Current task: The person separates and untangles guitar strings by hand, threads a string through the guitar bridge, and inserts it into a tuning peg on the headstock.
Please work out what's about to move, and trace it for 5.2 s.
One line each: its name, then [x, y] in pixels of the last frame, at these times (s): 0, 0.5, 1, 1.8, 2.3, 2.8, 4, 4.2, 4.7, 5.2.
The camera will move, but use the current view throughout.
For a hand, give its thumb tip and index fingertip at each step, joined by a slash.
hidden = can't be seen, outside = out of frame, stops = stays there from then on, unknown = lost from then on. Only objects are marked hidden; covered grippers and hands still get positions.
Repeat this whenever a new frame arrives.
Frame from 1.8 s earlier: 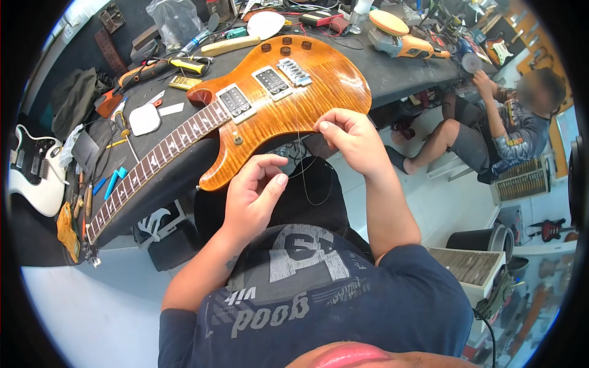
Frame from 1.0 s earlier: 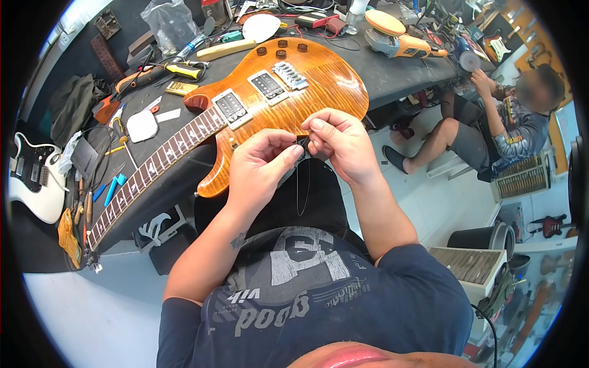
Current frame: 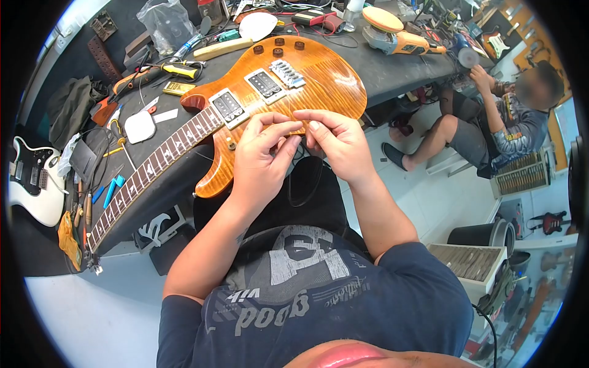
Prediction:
thin steel guitar string: [302, 136] [303, 140] [306, 137] [301, 131] [303, 129] [304, 125] [312, 125] [313, 121] [309, 115] [274, 129]
left hand: [296, 141]/[298, 126] [301, 129]/[304, 128] [305, 128]/[310, 128] [297, 106]/[293, 116] [304, 108]/[307, 96] [299, 115]/[302, 109] [308, 123]/[302, 119] [307, 123]/[304, 121] [296, 112]/[296, 93] [231, 123]/[236, 106]
right hand: [311, 122]/[295, 115] [311, 127]/[290, 113] [310, 128]/[292, 111] [313, 127]/[304, 114] [312, 129]/[306, 121] [319, 128]/[314, 124] [318, 127]/[319, 135] [321, 119]/[317, 131] [334, 113]/[327, 107] [316, 137]/[307, 128]

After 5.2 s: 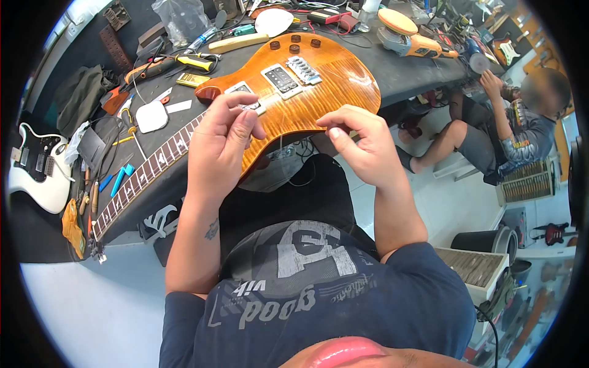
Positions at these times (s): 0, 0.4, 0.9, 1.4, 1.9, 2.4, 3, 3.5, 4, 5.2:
thin steel guitar string: [293, 123] [259, 143] [190, 161] [164, 182] [139, 187] [102, 151] [118, 102] [119, 115] [131, 209] [146, 165]
left hand: [250, 114]/[256, 99] [212, 145]/[217, 119] [84, 218]/[89, 213] [73, 233]/[80, 231] [54, 226]/[59, 223] unknown
right hand: [333, 133]/[324, 124] [283, 148]/[286, 143] [301, 125]/[297, 118] [260, 146]/[259, 137] [243, 164]/[242, 156] [197, 147]/[195, 97] [199, 141]/[205, 85] [197, 151]/[196, 113] [214, 243]/[209, 235] [254, 83]/[256, 79]

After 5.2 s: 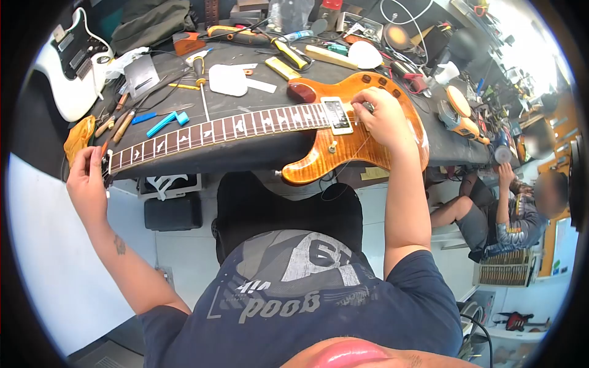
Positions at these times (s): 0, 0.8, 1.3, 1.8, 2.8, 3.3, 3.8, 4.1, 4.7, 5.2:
thin steel guitar string: [230, 124] [194, 130] [219, 115] [203, 109] [222, 121] [227, 103] [207, 108] [169, 120] [116, 156] [97, 171]
left hand: [95, 149]/[98, 152] [94, 156]/[96, 165] [87, 156]/[87, 164] [86, 155]/[87, 162] [81, 158]/[83, 168] [67, 159]/[71, 168] [88, 174]/[90, 177] [90, 177]/[93, 173] [80, 187]/[81, 182] [80, 194]/[79, 185]
right hand: [355, 106]/[356, 103] [288, 101]/[293, 100] [302, 109]/[300, 109] [285, 113]/[286, 112] [295, 120]/[299, 118] [294, 95]/[299, 95] [261, 110]/[264, 107] [214, 111]/[208, 111] [133, 142]/[136, 140] [110, 155]/[113, 153]

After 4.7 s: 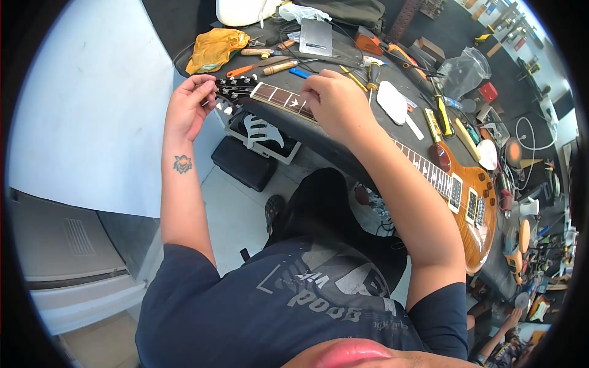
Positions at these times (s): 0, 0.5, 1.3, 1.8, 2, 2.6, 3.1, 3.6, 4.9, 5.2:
thin steel guitar string: [276, 88] [242, 84] [231, 71] [234, 72] [236, 71] [237, 72] [237, 70] [238, 69] [238, 76] [239, 76]
left hand: [209, 83]/[213, 80] [205, 88]/[210, 80] [210, 71]/[213, 70] [226, 69]/[229, 67] [229, 71]/[229, 71] [227, 67]/[231, 68] [224, 67]/[223, 71] [234, 70]/[228, 74] [230, 75]/[230, 75] [232, 74]/[232, 75]
right hand: [308, 93]/[309, 93] [271, 82]/[272, 83] [244, 73]/[246, 74] [241, 70]/[244, 71] [243, 72]/[245, 73] [245, 73]/[246, 75] [248, 67]/[250, 68] [248, 72]/[249, 70] [251, 79]/[251, 76] [249, 78]/[250, 77]

